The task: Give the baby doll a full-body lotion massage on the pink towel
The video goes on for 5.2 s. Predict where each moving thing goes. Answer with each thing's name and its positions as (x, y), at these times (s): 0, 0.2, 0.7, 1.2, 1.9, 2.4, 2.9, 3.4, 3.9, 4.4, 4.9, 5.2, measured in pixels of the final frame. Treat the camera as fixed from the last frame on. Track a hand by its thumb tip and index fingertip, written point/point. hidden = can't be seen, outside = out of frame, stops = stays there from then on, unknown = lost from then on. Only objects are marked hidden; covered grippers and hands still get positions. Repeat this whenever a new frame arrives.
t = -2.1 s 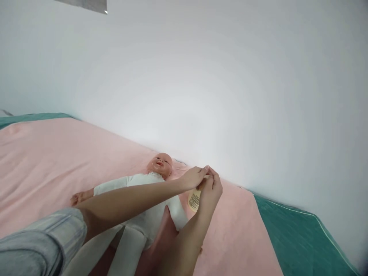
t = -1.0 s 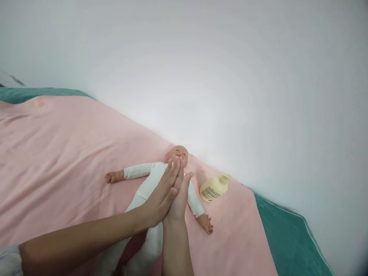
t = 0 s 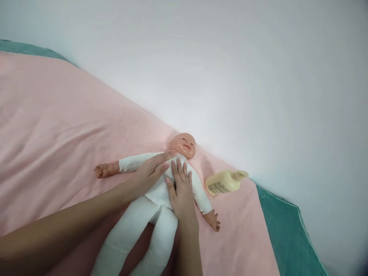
left hand: (171, 161)/(178, 155) (178, 182)/(185, 184) (177, 191)/(187, 180) (160, 162)/(167, 154) (168, 170)/(179, 164) (176, 197)/(186, 187) (163, 163)/(170, 155) (155, 161)/(165, 154) (179, 197)/(184, 192) (177, 192)/(184, 171) (162, 162)/(169, 155) (158, 165)/(169, 156)
right hand: (167, 177)/(173, 161) (182, 175)/(187, 163) (190, 177)/(191, 166) (168, 193)/(164, 176) (177, 184)/(188, 168) (176, 202)/(190, 173) (172, 198)/(182, 172) (168, 181)/(180, 163) (177, 200)/(191, 173) (177, 203)/(191, 173) (172, 202)/(184, 172) (156, 196)/(160, 173)

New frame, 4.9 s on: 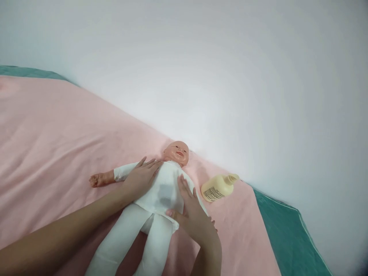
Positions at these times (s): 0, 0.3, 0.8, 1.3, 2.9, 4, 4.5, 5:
baby doll in white outfit: (162, 192) (162, 192) (162, 192) (162, 192) (156, 205) (152, 208) (156, 201) (160, 193)
left hand: (156, 170)/(164, 163) (152, 173)/(163, 164) (154, 170)/(163, 164) (154, 170)/(164, 163) (98, 179)/(99, 170) (152, 210)/(159, 193) (98, 160)/(108, 157) unknown
right hand: (165, 208)/(177, 178) (149, 203)/(153, 180) (163, 186)/(179, 170) (163, 185)/(179, 170) (216, 233)/(226, 227) (168, 219)/(163, 207) (222, 223)/(225, 216) (215, 217)/(221, 213)

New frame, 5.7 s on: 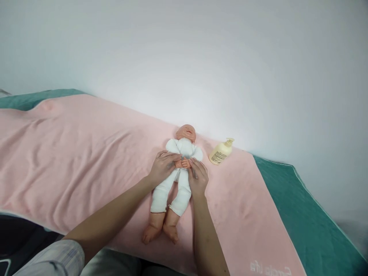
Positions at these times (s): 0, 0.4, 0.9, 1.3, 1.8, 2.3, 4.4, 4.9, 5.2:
left hand: (176, 161)/(181, 157) (153, 144)/(151, 141) (144, 142)/(142, 142) (173, 158)/(172, 150) (176, 163)/(180, 157) (144, 142)/(145, 141) unknown
right hand: (190, 166)/(189, 161) (217, 168)/(223, 166) (222, 171)/(222, 170) (205, 167)/(211, 161) (192, 168)/(192, 160) (220, 170)/(223, 167) (221, 170)/(223, 169) (190, 167)/(190, 162) (190, 167)/(189, 162)

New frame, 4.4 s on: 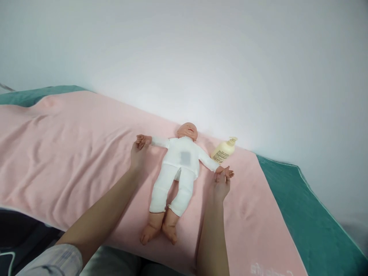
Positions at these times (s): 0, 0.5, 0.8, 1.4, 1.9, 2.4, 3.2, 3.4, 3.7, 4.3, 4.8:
right hand: (223, 170)/(225, 168) (191, 167)/(191, 161) (190, 166)/(190, 161) (223, 170)/(224, 169) (209, 165)/(218, 162) (189, 166)/(187, 161) (224, 170)/(224, 167) (223, 168)/(225, 167) (201, 164)/(207, 159) (192, 166)/(192, 160) (223, 170)/(223, 169)

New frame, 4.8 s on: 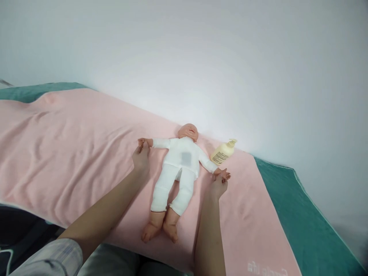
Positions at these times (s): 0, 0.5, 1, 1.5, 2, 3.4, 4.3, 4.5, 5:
left hand: (147, 142)/(150, 142) (152, 134)/(157, 136) (171, 121)/(171, 130) (176, 127)/(173, 135) (177, 132)/(174, 131) (169, 140)/(161, 130) (173, 127)/(173, 133) (173, 126)/(172, 124) (167, 143)/(160, 133)
right hand: (223, 171)/(223, 170) (222, 163)/(224, 159) (206, 137)/(210, 135) (200, 137)/(203, 134) unknown

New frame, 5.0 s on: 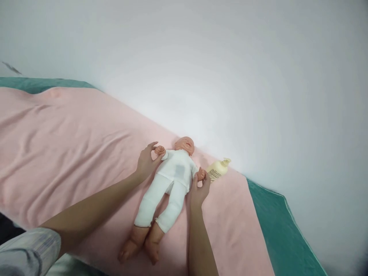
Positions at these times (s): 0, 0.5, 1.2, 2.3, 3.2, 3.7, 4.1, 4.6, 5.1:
left hand: (163, 153)/(157, 142) (148, 170)/(149, 156) (170, 139)/(165, 133) (173, 141)/(169, 133) (150, 175)/(150, 162) (162, 151)/(160, 147) (171, 136)/(170, 140) (172, 138)/(169, 146) (170, 139)/(168, 137)
right hand: (197, 175)/(204, 170) (187, 195)/(195, 186) (207, 160)/(205, 157) (202, 156)/(206, 154) (187, 196)/(196, 185) (206, 176)/(208, 170) (207, 157)/(205, 154) (198, 152)/(200, 151) unknown

